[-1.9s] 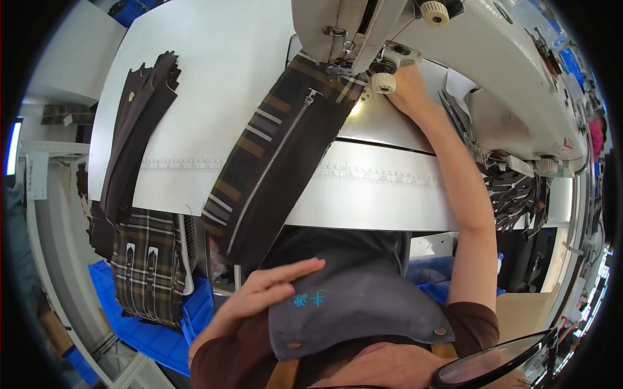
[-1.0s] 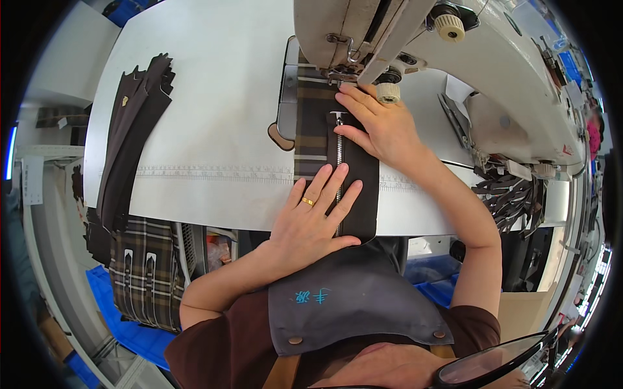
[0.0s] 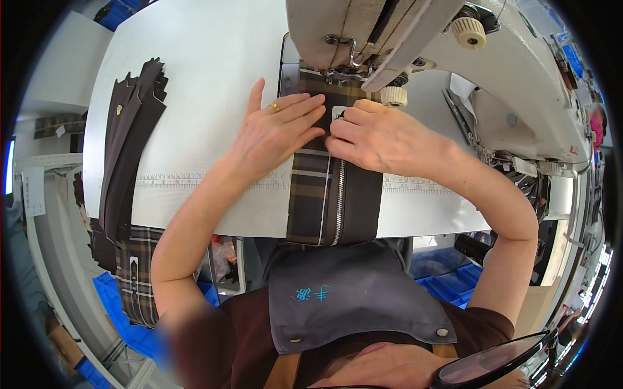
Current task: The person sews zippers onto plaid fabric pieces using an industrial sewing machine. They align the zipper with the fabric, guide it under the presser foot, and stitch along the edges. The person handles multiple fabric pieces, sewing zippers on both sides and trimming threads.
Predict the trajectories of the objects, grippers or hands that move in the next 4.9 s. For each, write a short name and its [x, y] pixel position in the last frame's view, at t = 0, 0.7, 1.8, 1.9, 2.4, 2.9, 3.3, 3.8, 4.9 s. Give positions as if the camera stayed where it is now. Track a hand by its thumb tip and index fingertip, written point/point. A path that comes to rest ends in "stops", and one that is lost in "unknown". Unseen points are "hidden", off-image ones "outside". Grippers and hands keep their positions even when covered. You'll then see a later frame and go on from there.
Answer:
plaid fabric panel with zipper: [335, 170] [330, 158] [329, 161] [330, 161] [330, 160] [328, 162] [331, 162] [328, 162] [325, 158]
left hand: [311, 134]/[320, 107] [310, 106]/[314, 84] [324, 135]/[325, 104] [323, 135]/[324, 104] [322, 136]/[324, 102] [319, 132]/[321, 107] [312, 192]/[317, 169] [313, 129]/[320, 107] [119, 130]/[121, 133]
right hand: [350, 150]/[349, 144] [357, 117]/[350, 108] [355, 123]/[347, 111] [355, 126]/[347, 112] [353, 126]/[347, 111] [348, 125]/[346, 110] [339, 136]/[334, 113] [339, 138]/[331, 113] [346, 131]/[337, 109]

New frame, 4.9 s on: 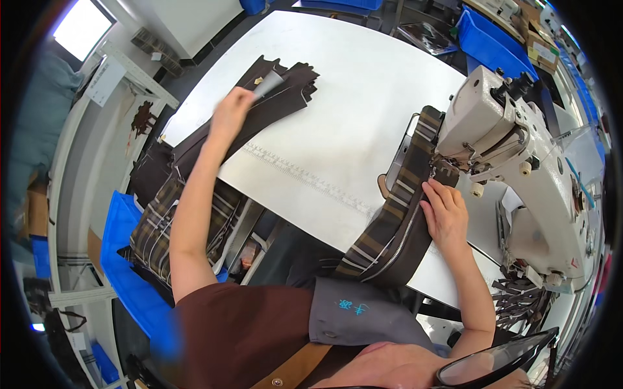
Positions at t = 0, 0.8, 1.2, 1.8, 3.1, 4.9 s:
plaid fabric panel with zipper: [401, 216] [400, 225] [410, 222] [407, 225] [404, 228] [401, 227]
dark brown fabric strip: [238, 109] [322, 231] [384, 213] stops
left hand: [252, 95]/[249, 98] [295, 232]/[339, 218] [396, 185]/[421, 176] [399, 180]/[419, 175] [388, 185]/[423, 182] [393, 183]/[426, 175]
right hand: [424, 204]/[427, 185] [420, 203]/[425, 186] [419, 205]/[425, 187] [417, 206]/[426, 189] [417, 203]/[438, 175] [442, 182]/[442, 174]

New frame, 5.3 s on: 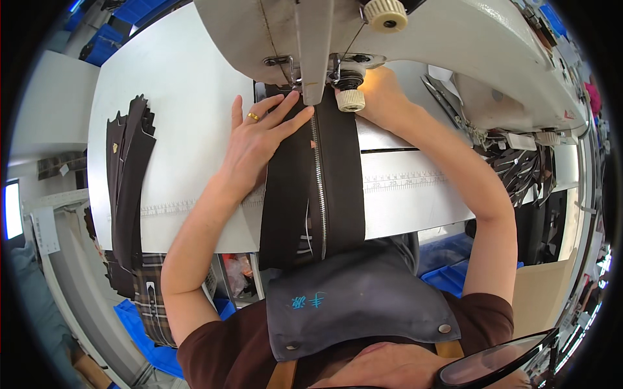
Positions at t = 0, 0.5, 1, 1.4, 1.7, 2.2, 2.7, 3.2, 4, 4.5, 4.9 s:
plaid fabric panel with zipper: [322, 177] [323, 177] [325, 177] [324, 178] [327, 175] [325, 171] [325, 170] [325, 165] [323, 160] [322, 153] [320, 150]
dark brown fabric strip: [288, 180] [288, 179] [290, 179] [290, 180] [292, 180] [291, 179] [292, 176] [294, 176] [294, 174] [294, 170] [293, 168]
left hand: [279, 141]/[311, 108] [283, 140]/[310, 108] [298, 143]/[311, 108] [289, 143]/[310, 108] [277, 139]/[311, 106] [298, 143]/[311, 107] [270, 140]/[311, 108] [272, 142]/[312, 117] [279, 145]/[310, 119] [279, 138]/[308, 113] [276, 135]/[309, 110]
right hand: [339, 91]/[344, 85] [318, 85]/[332, 84] [334, 88]/[342, 88] [329, 84]/[337, 82] [321, 82]/[323, 76] [331, 87]/[340, 91] [322, 95]/[322, 96] [317, 103]/[317, 94] [317, 100]/[320, 93] [320, 90]/[321, 79] [348, 110]/[327, 93]

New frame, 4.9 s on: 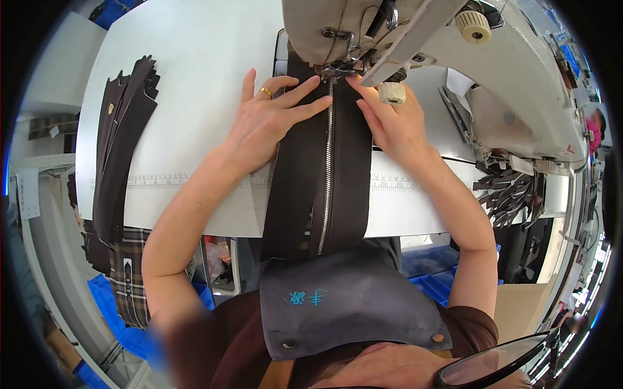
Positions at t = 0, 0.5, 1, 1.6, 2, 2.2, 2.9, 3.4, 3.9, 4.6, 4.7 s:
plaid fabric panel with zipper: [330, 141] [331, 139] [333, 144] [332, 146] [332, 146] [332, 151] [332, 142] [332, 135] [332, 122] [331, 95] [331, 90]
dark brown fabric strip: [299, 156] [298, 153] [300, 156] [300, 158] [304, 169] [284, 195] [306, 150] [305, 144] [307, 136] [307, 104] [306, 99]
left hand: [286, 119]/[325, 99] [278, 116]/[321, 84] [292, 236]/[310, 213] [294, 239]/[312, 219] [302, 225]/[306, 203] [274, 199]/[297, 165] [287, 216]/[313, 204] [311, 126]/[317, 100] [306, 123]/[316, 103] [307, 130]/[317, 104] [311, 131]/[319, 103]
right hand: [364, 106]/[349, 85] [368, 114]/[361, 91] [373, 227]/[341, 217] [345, 230]/[331, 207] [339, 234]/[328, 214] [340, 238]/[328, 219] [343, 236]/[328, 216] [343, 241]/[328, 223] [341, 234]/[328, 209] [344, 199]/[328, 174] [344, 189]/[330, 165]

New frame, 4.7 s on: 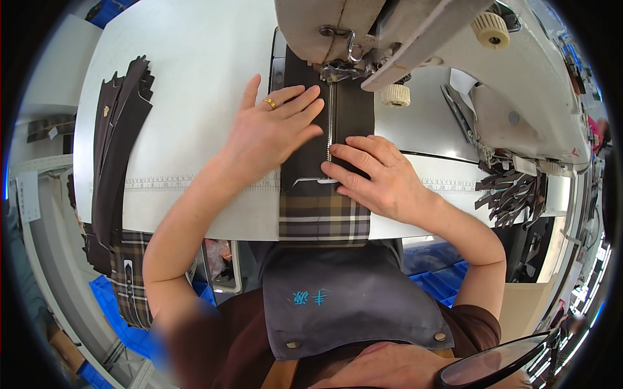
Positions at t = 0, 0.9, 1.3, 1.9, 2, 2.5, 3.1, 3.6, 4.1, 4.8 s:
plaid fabric panel with zipper: [331, 88] [328, 108] [328, 109] [325, 112] [325, 113] [322, 112] [325, 111] [319, 111] stops
dark brown fabric strip: [306, 97] [303, 69] [303, 67] [300, 65] [302, 61] [296, 63] [302, 62] stops
left hand: [311, 130]/[319, 101] [312, 114]/[320, 91] [310, 105]/[316, 91] [309, 101]/[306, 97] [309, 93]/[307, 88] [306, 98]/[309, 87] [317, 95]/[317, 86] [317, 86]/[315, 78] [316, 85]/[316, 83] [315, 86]/[316, 85]
right hand: [345, 189]/[330, 166] [378, 81]/[373, 93] [339, 103]/[342, 96] [337, 103]/[337, 98] [337, 101]/[339, 94] [382, 173]/[392, 165] [336, 107]/[341, 99] [335, 149]/[328, 128] [339, 143]/[334, 131] [339, 142]/[334, 129]

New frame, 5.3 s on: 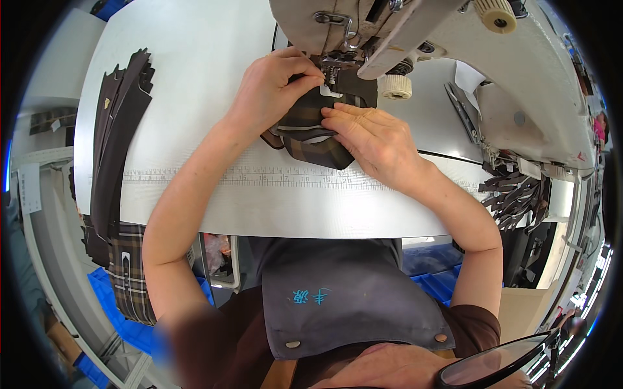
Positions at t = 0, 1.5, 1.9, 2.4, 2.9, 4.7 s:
plaid fabric panel with zipper: [317, 103] [324, 96] [322, 96] [324, 93] [279, 87] [137, 307]
dark brown fabric strip: [302, 53] hidden hidden hidden [234, 91] [133, 326]
left hand: [316, 77]/[316, 77] [297, 82]/[315, 76] [298, 85]/[319, 77] [292, 77]/[302, 65] [292, 130]/[294, 125] [121, 317]/[115, 305]
right hand: [338, 136]/[333, 122] [357, 100]/[347, 88] [359, 102]/[346, 89] [447, 107]/[453, 88] [463, 105]/[465, 99] [329, 190]/[304, 166]

